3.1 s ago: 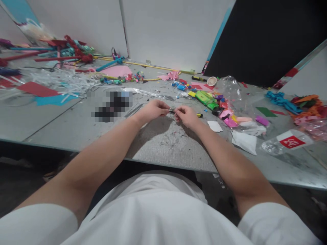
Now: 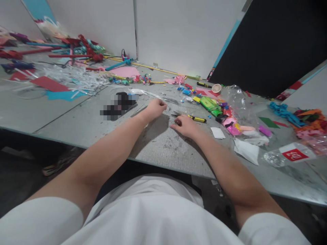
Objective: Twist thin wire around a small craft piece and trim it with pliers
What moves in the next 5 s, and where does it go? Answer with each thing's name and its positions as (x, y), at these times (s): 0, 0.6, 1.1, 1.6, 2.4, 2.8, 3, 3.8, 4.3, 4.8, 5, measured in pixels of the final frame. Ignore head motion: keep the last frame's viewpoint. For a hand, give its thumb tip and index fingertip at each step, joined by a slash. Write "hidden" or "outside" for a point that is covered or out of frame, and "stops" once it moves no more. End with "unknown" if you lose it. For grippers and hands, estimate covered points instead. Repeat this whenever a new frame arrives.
small dark craft piece: (173, 124) (179, 115) stops
thin silver wire: (166, 104) (178, 112) (181, 111) (186, 108) (181, 111) (181, 111) (181, 111) (181, 110) (180, 113) stops
left hand: (165, 108)/(165, 110) (177, 114)/(178, 115) (176, 111)/(178, 108) (177, 113)/(179, 112) (178, 115)/(175, 119) (179, 116)/(177, 118) (179, 116)/(176, 118) (178, 118)/(177, 119) stops
right hand: (171, 126)/(174, 124) (182, 116)/(182, 116) (178, 117)/(182, 116) (179, 112)/(183, 113) (180, 108)/(183, 111) stops

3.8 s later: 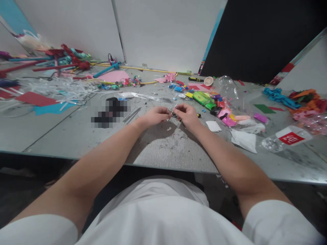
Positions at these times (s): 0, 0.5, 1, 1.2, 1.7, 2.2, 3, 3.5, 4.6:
yellow and black pliers: (198, 116) (198, 116) (198, 116) (198, 116) (198, 116) (198, 116) (198, 116) (183, 115) (180, 110)
small dark craft piece: (173, 114) (173, 114) (174, 114) (174, 114) (173, 114) (173, 114) (173, 113) (159, 101) (160, 101)
thin silver wire: (174, 109) (173, 112) (173, 112) (173, 112) (173, 112) (173, 112) (171, 111) (154, 95) (152, 89)
left hand: (171, 117)/(170, 118) (172, 116)/(171, 118) (172, 117)/(169, 119) (172, 118)/(170, 118) (173, 118)/(170, 119) (172, 116)/(171, 116) (173, 111)/(167, 112) (163, 95)/(156, 99) (165, 100)/(158, 102)
right hand: (172, 109)/(175, 109) (171, 108)/(175, 109) (171, 108)/(175, 109) (171, 108)/(175, 109) (171, 108)/(175, 110) (171, 107)/(176, 109) (173, 108)/(175, 108) (186, 120)/(185, 118) (181, 116)/(179, 113)

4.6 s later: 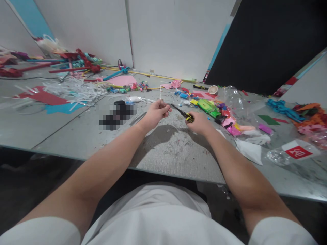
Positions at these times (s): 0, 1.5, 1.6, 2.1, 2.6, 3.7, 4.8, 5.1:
yellow and black pliers: (187, 116) (186, 119) (184, 120) (186, 119) (187, 117) (186, 118) (208, 124) (208, 124)
thin silver wire: (160, 95) (168, 104) (172, 106) (168, 104) (168, 103) (166, 103) (172, 104) (174, 109)
left hand: (173, 105)/(166, 107) (164, 114)/(167, 113) (164, 116)/(168, 114) (169, 107)/(166, 109) (170, 105)/(164, 105) (167, 101)/(162, 105) (170, 100)/(162, 105) (175, 108)/(168, 108)
right hand: (187, 122)/(185, 119) (186, 126)/(185, 124) (185, 128)/(184, 127) (185, 127)/(184, 124) (186, 124)/(181, 119) (183, 124)/(188, 119) (175, 120)/(175, 124) (179, 113)/(179, 117)

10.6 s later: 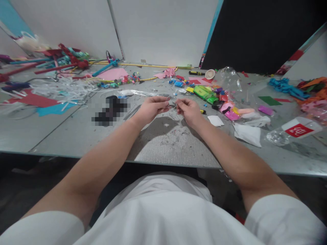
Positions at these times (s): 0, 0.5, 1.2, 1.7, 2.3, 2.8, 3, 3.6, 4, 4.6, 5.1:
right hand: (174, 96)/(176, 104) (173, 97)/(177, 102) (172, 100)/(176, 103) (173, 103)/(179, 106) (174, 97)/(180, 99) (174, 103)/(176, 104) (174, 103)/(176, 104) (171, 103)/(175, 106) stops

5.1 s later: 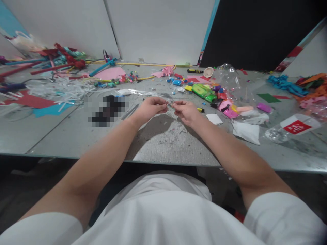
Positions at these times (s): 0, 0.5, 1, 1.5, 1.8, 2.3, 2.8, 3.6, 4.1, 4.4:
right hand: (169, 104)/(175, 103) (169, 103)/(174, 101) (170, 101)/(173, 100) (170, 105)/(171, 99) (168, 107)/(170, 98) (171, 99)/(173, 102) (168, 104)/(172, 105) (172, 96)/(172, 103) (174, 94)/(174, 101) (170, 99)/(174, 103)

